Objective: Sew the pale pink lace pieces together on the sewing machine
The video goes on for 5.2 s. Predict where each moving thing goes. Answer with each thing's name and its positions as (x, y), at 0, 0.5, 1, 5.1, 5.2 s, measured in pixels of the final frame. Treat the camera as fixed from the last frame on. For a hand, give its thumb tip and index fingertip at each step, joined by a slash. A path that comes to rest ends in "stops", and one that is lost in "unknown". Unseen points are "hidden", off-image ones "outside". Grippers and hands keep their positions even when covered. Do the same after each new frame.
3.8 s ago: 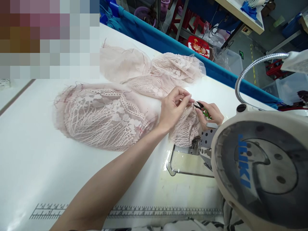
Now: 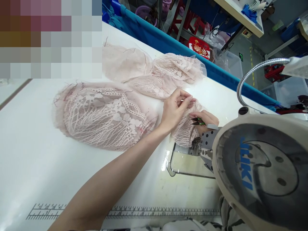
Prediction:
green thread snips: (199, 121) (203, 118) (199, 120) hidden (227, 152)
pale pink lace piece: (186, 128) (186, 128) (185, 129) (194, 150) (194, 150)
left hand: (193, 97)/(191, 99) (191, 95)/(188, 97) (191, 97)/(189, 98) (172, 113)/(173, 119) (182, 149)/(180, 153)
right hand: (193, 118)/(189, 117) (191, 115)/(191, 117) (189, 118)/(186, 118) (220, 146)/(217, 147) (221, 145)/(219, 150)

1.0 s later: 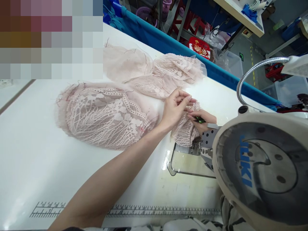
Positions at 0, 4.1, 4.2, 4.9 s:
green thread snips: (199, 119) hidden (228, 151) (237, 179)
pale pink lace piece: (186, 128) (195, 149) stops
left hand: (191, 97)/(189, 98) (172, 113)/(173, 118) (182, 148)/(181, 152) unknown
right hand: (189, 118)/(187, 118) (220, 146)/(218, 147) (221, 145)/(219, 149) (240, 189)/(231, 170)

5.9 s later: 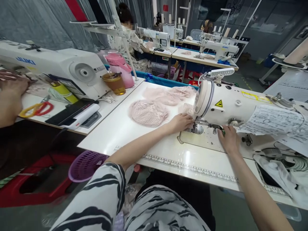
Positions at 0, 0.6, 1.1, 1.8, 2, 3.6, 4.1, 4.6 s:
pale pink lace piece: (148, 113) (148, 113) (150, 113) (188, 147) (190, 153) (182, 141) stops
left hand: (192, 124)/(193, 124) (189, 119)/(192, 119) (159, 117)/(160, 115) (191, 147)/(192, 152) (197, 157)/(199, 152) (192, 135)/(195, 130) stops
right hand: (220, 130)/(222, 127) (221, 130)/(222, 131) (219, 130)/(222, 130) (219, 132)/(218, 127) (218, 132)/(214, 128) unknown

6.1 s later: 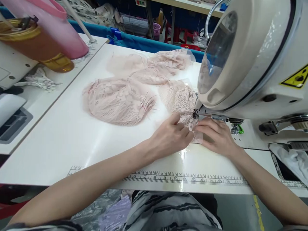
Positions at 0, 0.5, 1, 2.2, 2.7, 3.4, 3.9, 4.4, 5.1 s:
pale pink lace piece: (188, 126) (181, 124) (181, 124) (180, 122) (181, 122) (180, 121) (180, 120) (181, 122) (181, 123)
left hand: (186, 127)/(182, 136) (188, 132)/(196, 124) (181, 132)/(195, 124) (189, 133)/(193, 121) (189, 133)/(193, 121) (191, 131)/(195, 121) (189, 136)/(196, 129) (188, 130)/(192, 129) (186, 131)/(193, 125)
right hand: (198, 136)/(194, 130) (200, 135)/(193, 134) (197, 136)/(189, 135) (199, 131)/(192, 132) (203, 130)/(195, 129) (203, 125)/(198, 125) (202, 130)/(195, 126) (201, 129)/(192, 128) (196, 132)/(191, 132)

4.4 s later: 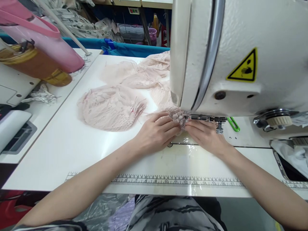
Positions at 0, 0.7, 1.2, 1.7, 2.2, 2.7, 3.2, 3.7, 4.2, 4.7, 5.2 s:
left hand: (177, 132)/(181, 131) (175, 134)/(183, 126) (175, 133)/(183, 126) (175, 134)/(185, 124) (176, 133)/(184, 125) (177, 134)/(183, 123) (178, 134)/(182, 123) (180, 134)/(182, 123) (181, 134)/(182, 122) (181, 134)/(185, 123) (179, 134)/(185, 130)
right hand: (192, 129)/(184, 129) (187, 133)/(182, 133) (185, 133)/(183, 131) (187, 133)/(181, 133) (188, 132)/(182, 134) (188, 132)/(182, 132) (190, 131)/(183, 133) (191, 131)/(185, 131) (192, 131)/(185, 129) (195, 126)/(192, 127) (194, 129)/(188, 126)

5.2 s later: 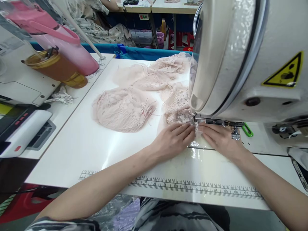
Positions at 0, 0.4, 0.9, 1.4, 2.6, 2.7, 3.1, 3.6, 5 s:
left hand: (190, 137)/(195, 132) (189, 136)/(189, 132) (187, 135)/(186, 133) (189, 138)/(180, 146) (188, 145)/(196, 130) (188, 145)/(196, 130) (190, 143)/(196, 128) (193, 143)/(198, 128) (188, 133)/(189, 132)
right hand: (204, 132)/(199, 129) (203, 133)/(194, 132) (200, 140)/(200, 141) (196, 147)/(196, 150) (196, 145)/(190, 146) (196, 145)/(191, 146) (200, 142)/(192, 144) (202, 139)/(194, 141) (200, 136)/(192, 137)

